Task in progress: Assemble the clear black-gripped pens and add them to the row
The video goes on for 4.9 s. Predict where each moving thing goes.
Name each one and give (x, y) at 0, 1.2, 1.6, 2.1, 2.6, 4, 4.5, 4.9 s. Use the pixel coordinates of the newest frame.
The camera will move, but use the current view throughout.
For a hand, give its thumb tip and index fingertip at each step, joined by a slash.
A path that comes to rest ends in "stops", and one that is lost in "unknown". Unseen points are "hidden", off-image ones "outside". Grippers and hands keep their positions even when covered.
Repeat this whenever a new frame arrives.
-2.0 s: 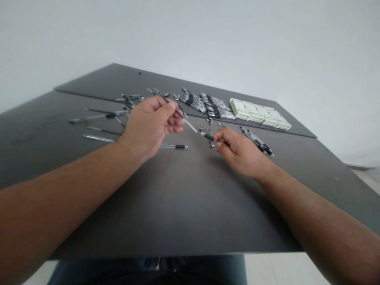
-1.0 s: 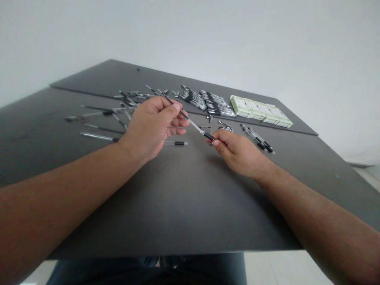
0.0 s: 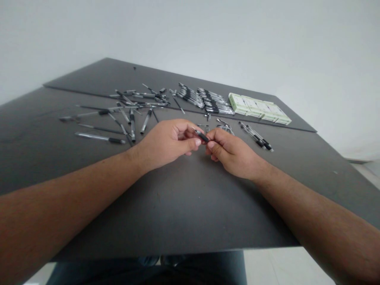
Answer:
clear pen barrel with black grip: (205, 139) (215, 135) (214, 131) (218, 132) (213, 140) (209, 137) (206, 138) (205, 140)
small silver pen tip: hidden hidden hidden (206, 142) (204, 147) (196, 134) (196, 136) (196, 138)
left hand: (202, 144)/(204, 138) (192, 135)/(194, 132) (209, 145)/(210, 145) (211, 147)/(203, 149) (208, 152)/(203, 145) (195, 138)/(192, 135) (195, 138)/(193, 137) (194, 139)/(193, 138)
right hand: (207, 144)/(206, 148) (212, 139)/(211, 138) (202, 144)/(204, 144) (202, 145)/(208, 141) (205, 149)/(210, 147) (214, 140)/(210, 138) (212, 142)/(206, 140) (211, 142)/(210, 143)

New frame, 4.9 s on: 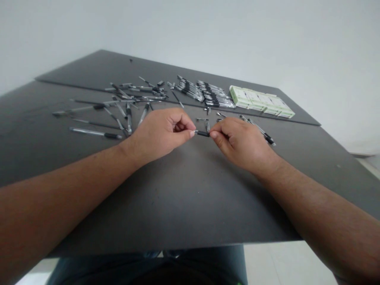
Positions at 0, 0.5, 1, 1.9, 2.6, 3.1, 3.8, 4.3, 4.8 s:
clear pen barrel with black grip: (205, 134) (204, 135) (203, 136) (204, 138) (203, 136) (203, 137) (206, 134) (206, 138) (205, 143)
small silver pen tip: (195, 132) (195, 133) (194, 134) (195, 135) (194, 134) (194, 134) (195, 132) (192, 134) (190, 142)
clear pen cap: hidden (209, 125) (209, 125) (209, 125) (209, 125) (209, 125) (204, 126) (200, 127) (195, 130)
left hand: (193, 133)/(192, 132) (193, 133)/(192, 133) (191, 134)/(191, 135) (192, 135)/(192, 136) (192, 134)/(192, 136) (191, 133)/(190, 135) (184, 131)/(186, 123) (186, 129)/(190, 122) (189, 130)/(191, 128)
right hand: (211, 136)/(210, 137) (210, 139)/(210, 139) (210, 137)/(209, 142) (208, 143)/(210, 142) (210, 140)/(208, 142) (208, 140)/(206, 144) (212, 138)/(203, 127) (209, 141)/(195, 137) (205, 146)/(200, 140)

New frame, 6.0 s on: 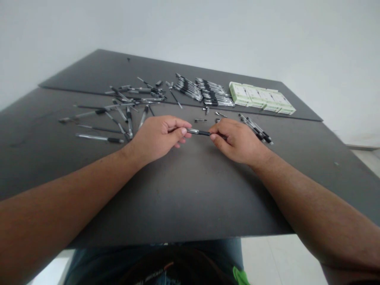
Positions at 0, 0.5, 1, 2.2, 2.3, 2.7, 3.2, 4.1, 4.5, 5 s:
clear pen barrel with black grip: (205, 133) (206, 135) (206, 137) (187, 93) hidden hidden hidden hidden hidden hidden
thin ink refill: (176, 100) (176, 100) (176, 100) (176, 100) (176, 100) (174, 98) (186, 105) (191, 136) stops
clear pen barrel with black grip: hidden hidden hidden hidden hidden hidden hidden (234, 133) (235, 135) (244, 114)
left hand: (187, 131)/(191, 128) (188, 134)/(192, 132) (189, 135)/(193, 133) (188, 136)/(195, 137) (188, 135)/(196, 137) (189, 135)/(196, 137) (185, 130)/(194, 129) (181, 135)/(191, 135) stops
right hand: (212, 136)/(208, 138) (212, 138)/(209, 140) (212, 138)/(209, 141) (192, 97)/(192, 98) (193, 95)/(193, 97) (180, 100)/(186, 98) (191, 108)/(190, 104) (258, 118)/(256, 120) (231, 131)/(233, 127) (247, 124)/(242, 122)

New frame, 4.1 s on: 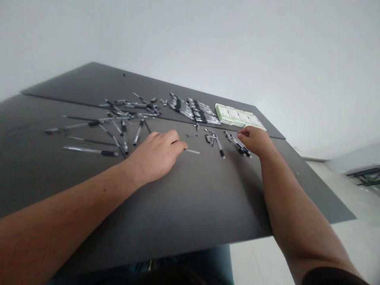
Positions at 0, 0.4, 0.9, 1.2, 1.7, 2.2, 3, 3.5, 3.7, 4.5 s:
clear pen barrel with black grip: (220, 147) (221, 149) (228, 131) (234, 120) (222, 140) (212, 137) (211, 146) (211, 147) (211, 147) (201, 153)
left hand: (176, 149)/(184, 148) (179, 149)/(183, 148) (177, 150)/(182, 150) (179, 150)/(184, 149) (182, 151)/(184, 152) (178, 148)/(185, 150) (179, 148)/(182, 149) (180, 148)/(182, 149) (179, 148)/(182, 149) (182, 155)/(187, 153)
right hand: (239, 135)/(238, 137) (218, 145)/(220, 141) (231, 140)/(227, 138) (230, 131)/(227, 127) (217, 135)/(212, 130) (213, 143)/(209, 134) (214, 149)/(211, 148) (214, 150)/(210, 149) (214, 151)/(210, 149) (205, 156)/(202, 155)

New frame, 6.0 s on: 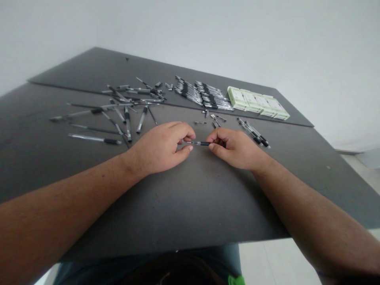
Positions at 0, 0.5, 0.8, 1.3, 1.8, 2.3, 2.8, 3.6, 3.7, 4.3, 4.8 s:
thin ink refill: (192, 142) (191, 144) (194, 146) (199, 131) hidden hidden hidden hidden hidden hidden hidden
clear pen barrel with black grip: (207, 143) (206, 145) (204, 146) (211, 136) (218, 130) (239, 110) (243, 109) (245, 104) (245, 104) (244, 105) (234, 112)
left hand: (188, 145)/(192, 141) (187, 145)/(189, 146) (187, 146)/(188, 149) (165, 117)/(167, 118) (169, 121)/(171, 120) (168, 123)/(171, 123) (172, 128)/(174, 127) (212, 112)/(214, 115) (211, 114)/(212, 116) (211, 114)/(210, 117) (174, 131)/(171, 132)
right hand: (211, 148)/(208, 146) (210, 149)/(207, 147) (209, 150)/(205, 148) (213, 140)/(212, 140) (216, 133)/(216, 133) (235, 115)/(235, 112) (238, 114)/(237, 112) (244, 110)/(241, 109) (244, 110)/(241, 109) (242, 109)/(239, 108) (234, 117)/(231, 116)

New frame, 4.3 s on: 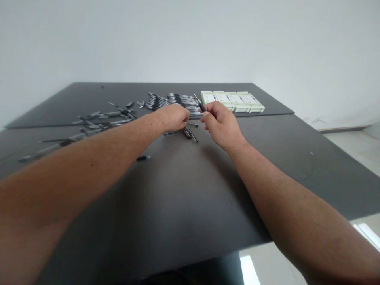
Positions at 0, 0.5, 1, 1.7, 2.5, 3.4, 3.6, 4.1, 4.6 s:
clear pen barrel with black grip: (204, 109) (195, 117) (193, 123) (180, 136) (169, 151) (163, 155) stops
small silver pen tip: hidden hidden (141, 146) (140, 139) (142, 146) (154, 153) stops
left hand: (182, 123)/(184, 124) (144, 147)/(145, 148) (133, 139)/(134, 138) (140, 139)/(137, 139) (144, 146)/(140, 146) (151, 154)/(150, 155) (152, 156)/(151, 156) stops
right hand: (203, 113)/(201, 113) (196, 122)/(195, 122) (194, 128)/(193, 127) (181, 141)/(180, 140) (172, 155)/(169, 155) (169, 156)/(164, 156) (169, 158)/(168, 156) (169, 157)/(167, 159) (168, 158)/(170, 159)

